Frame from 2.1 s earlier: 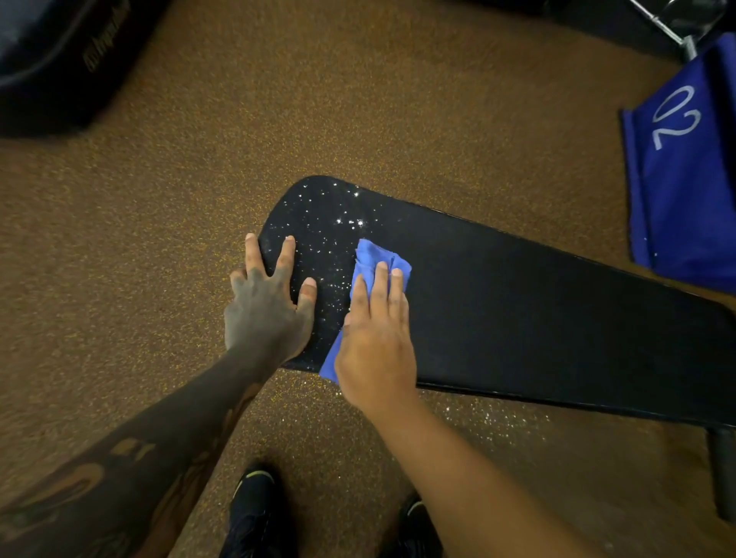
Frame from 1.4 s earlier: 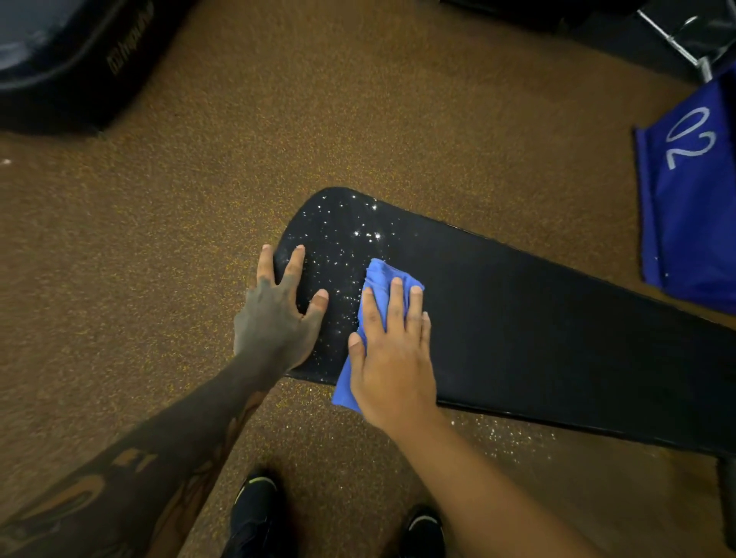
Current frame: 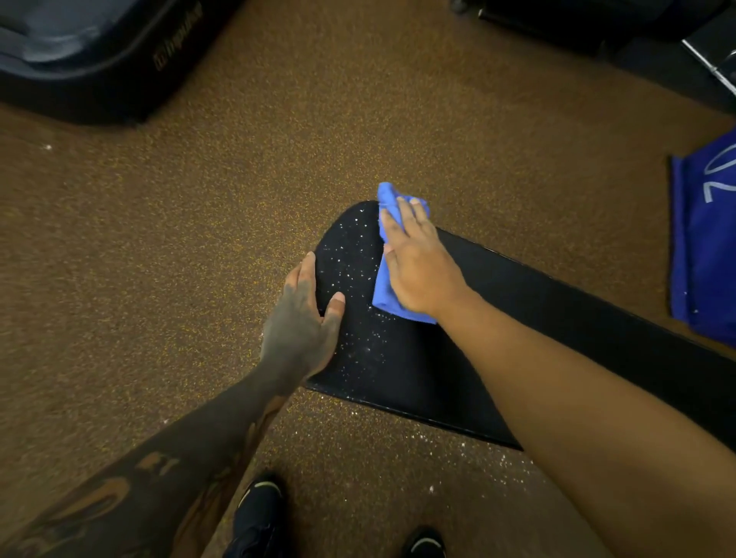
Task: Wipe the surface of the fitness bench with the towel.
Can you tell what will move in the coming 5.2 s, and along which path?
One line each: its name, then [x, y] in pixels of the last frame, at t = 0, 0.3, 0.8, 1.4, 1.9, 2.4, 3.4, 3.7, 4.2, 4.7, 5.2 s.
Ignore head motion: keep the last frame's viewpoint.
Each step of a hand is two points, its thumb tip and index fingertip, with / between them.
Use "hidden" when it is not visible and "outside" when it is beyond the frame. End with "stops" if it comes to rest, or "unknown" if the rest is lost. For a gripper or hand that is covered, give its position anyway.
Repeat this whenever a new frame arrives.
blue towel: [401, 255] [396, 250] [378, 249] [370, 251] [391, 242] [388, 287] [384, 243] [348, 271] [358, 262] [334, 311] [359, 292]
left hand: [338, 290]/[307, 248] [320, 279]/[311, 252] [318, 280]/[313, 254] [318, 280]/[310, 255] [317, 280]/[310, 254] [317, 279]/[313, 253] [301, 279]/[327, 265] [299, 276]/[320, 262] [301, 280]/[327, 268] [299, 284]/[326, 278] [300, 284]/[324, 268]
right hand: [392, 245]/[392, 212] [387, 238]/[383, 204] [369, 241]/[360, 209] [365, 249]/[347, 222] [391, 237]/[380, 200] [388, 287]/[375, 251] [380, 234]/[384, 196] [352, 270]/[339, 225] [361, 261]/[355, 220] [348, 319]/[325, 275] [330, 301]/[330, 257]

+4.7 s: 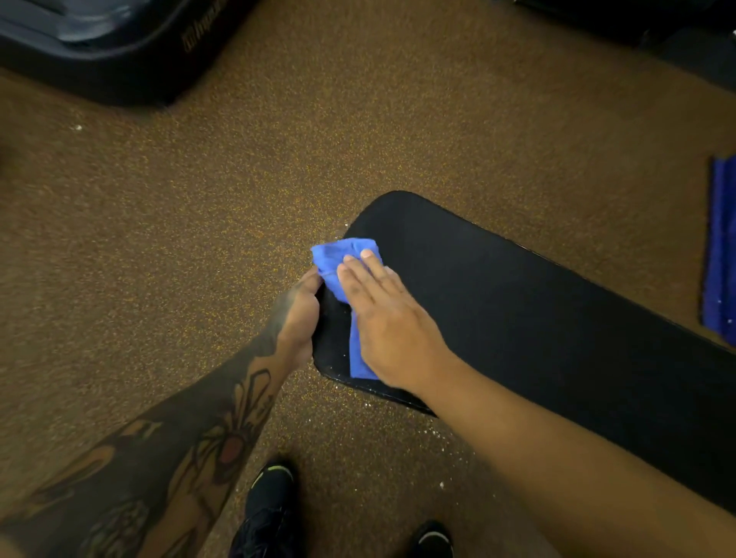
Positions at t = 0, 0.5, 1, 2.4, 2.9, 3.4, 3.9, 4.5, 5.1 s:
blue towel: [359, 303] [385, 284] [350, 335] [390, 317] [380, 330] [359, 343] [371, 302] [353, 320] [378, 312]
left hand: [324, 273]/[350, 268] [325, 273]/[349, 258] [318, 271]/[351, 274] [332, 257]/[353, 261] [328, 264]/[351, 259] [328, 269]/[355, 273] [307, 269]/[345, 268] [319, 285]/[316, 295] [358, 313]/[322, 330]
right hand: [374, 311]/[351, 265] [356, 292]/[357, 247] [350, 338]/[325, 294] [390, 286]/[393, 246] [363, 342]/[370, 298] [341, 384]/[341, 330] [362, 309]/[374, 261] [327, 265]/[355, 238] [388, 262]/[372, 208]

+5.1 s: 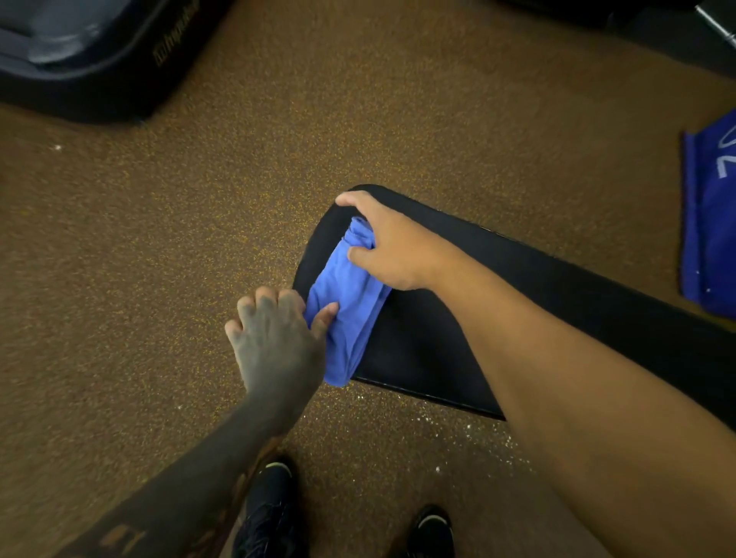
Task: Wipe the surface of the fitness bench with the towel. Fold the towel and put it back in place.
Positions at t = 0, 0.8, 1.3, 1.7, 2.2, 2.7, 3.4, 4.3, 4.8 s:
blue towel: [348, 299] [374, 280] [443, 240] [594, 212] outside outside outside outside outside
left hand: [331, 302]/[298, 321] [358, 290]/[355, 263] [396, 233]/[410, 223] [567, 226]/[578, 172] outside outside outside outside outside
right hand: [354, 251]/[335, 201] [389, 246]/[407, 245] [481, 246]/[480, 244] [617, 249]/[648, 203] outside unknown

